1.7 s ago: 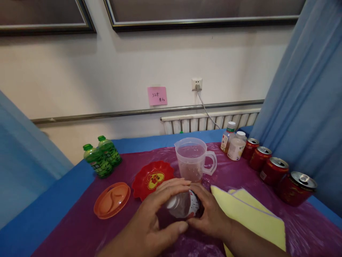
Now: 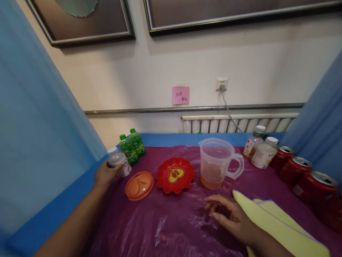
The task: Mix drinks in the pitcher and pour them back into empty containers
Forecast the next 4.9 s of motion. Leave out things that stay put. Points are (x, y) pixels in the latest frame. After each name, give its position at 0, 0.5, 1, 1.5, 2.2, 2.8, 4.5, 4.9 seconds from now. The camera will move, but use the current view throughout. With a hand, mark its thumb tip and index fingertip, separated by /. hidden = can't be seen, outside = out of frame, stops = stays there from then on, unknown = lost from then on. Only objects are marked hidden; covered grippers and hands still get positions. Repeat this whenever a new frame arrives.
clear bottle with white leaf-print label: (265, 153) (265, 153) (264, 149) (255, 203) (234, 232) (234, 220) (215, 147) (209, 156)
white cap of the leaf-print bottle: (272, 141) (272, 141) (272, 136) (264, 175) (244, 217) (242, 199) hidden hidden

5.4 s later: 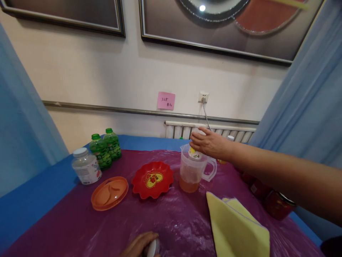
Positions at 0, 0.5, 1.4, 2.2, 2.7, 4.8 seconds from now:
clear bottle with white leaf-print label: (197, 146) (209, 140) (180, 190) (180, 194) (181, 203) (72, 181)
white cap of the leaf-print bottle: hidden (153, 224) (170, 186) (170, 188) (177, 195) (61, 163)
right hand: (198, 144)/(189, 148) (216, 149)/(215, 135) (183, 202)/(186, 182) (185, 205)/(189, 184) (181, 220)/(180, 194) (223, 161)/(230, 158)

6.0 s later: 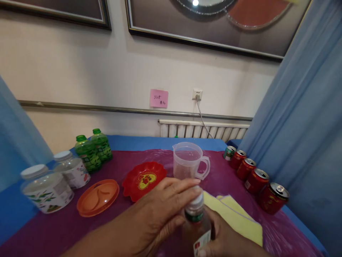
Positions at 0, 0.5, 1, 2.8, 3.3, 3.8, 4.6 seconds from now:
clear tea bottle with green neck band: (196, 228) (177, 226) (185, 227) (183, 149) (182, 153) (196, 147) (174, 196)
white cap of the tea bottle: hidden (169, 204) (177, 210) hidden hidden (130, 243) (142, 189)
left hand: (180, 218)/(200, 193) (181, 208)/(168, 201) (185, 211)/(182, 186) unknown
right hand: outside/(187, 215) outside/(173, 215) (178, 248)/(179, 212) (188, 144)/(182, 146) (190, 144)/(185, 146) (210, 146)/(203, 136) (173, 203)/(176, 178)

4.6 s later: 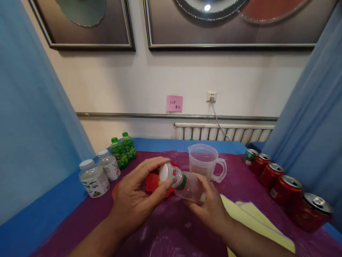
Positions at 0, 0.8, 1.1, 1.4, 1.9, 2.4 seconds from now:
clear tea bottle with green neck band: (190, 186) (190, 190) (189, 195) stops
white cap of the tea bottle: (166, 173) (175, 183) (175, 183) (175, 183) (173, 182) (178, 186)
left hand: (168, 179)/(168, 163) (175, 191)/(180, 175) (180, 195)/(190, 176) (181, 189)/(182, 173) (179, 185)/(178, 173) (176, 195)/(187, 179)
right hand: (190, 198)/(192, 175) (194, 203)/(192, 180) (192, 208)/(189, 185) (194, 205)/(192, 183) (194, 204)/(193, 183) (191, 208)/(189, 186)

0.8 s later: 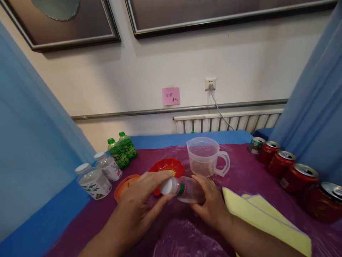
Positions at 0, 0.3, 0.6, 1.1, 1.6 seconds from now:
left hand: (169, 195)/(174, 177) (173, 201)/(184, 179) (175, 194)/(175, 175) (173, 189)/(172, 175) (169, 200)/(180, 182)
right hand: (196, 201)/(192, 178) (193, 207)/(187, 184) (195, 204)/(191, 182) (195, 203)/(192, 181) (192, 206)/(188, 185)

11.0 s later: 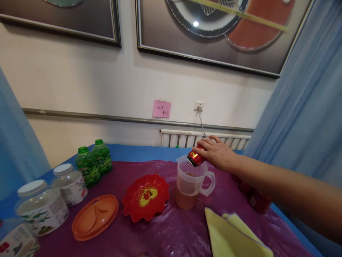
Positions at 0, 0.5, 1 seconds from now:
red drink can: (199, 154) (200, 157) (189, 184)
right hand: (204, 154)/(194, 152) (204, 159)/(196, 152) (189, 195)/(189, 166)

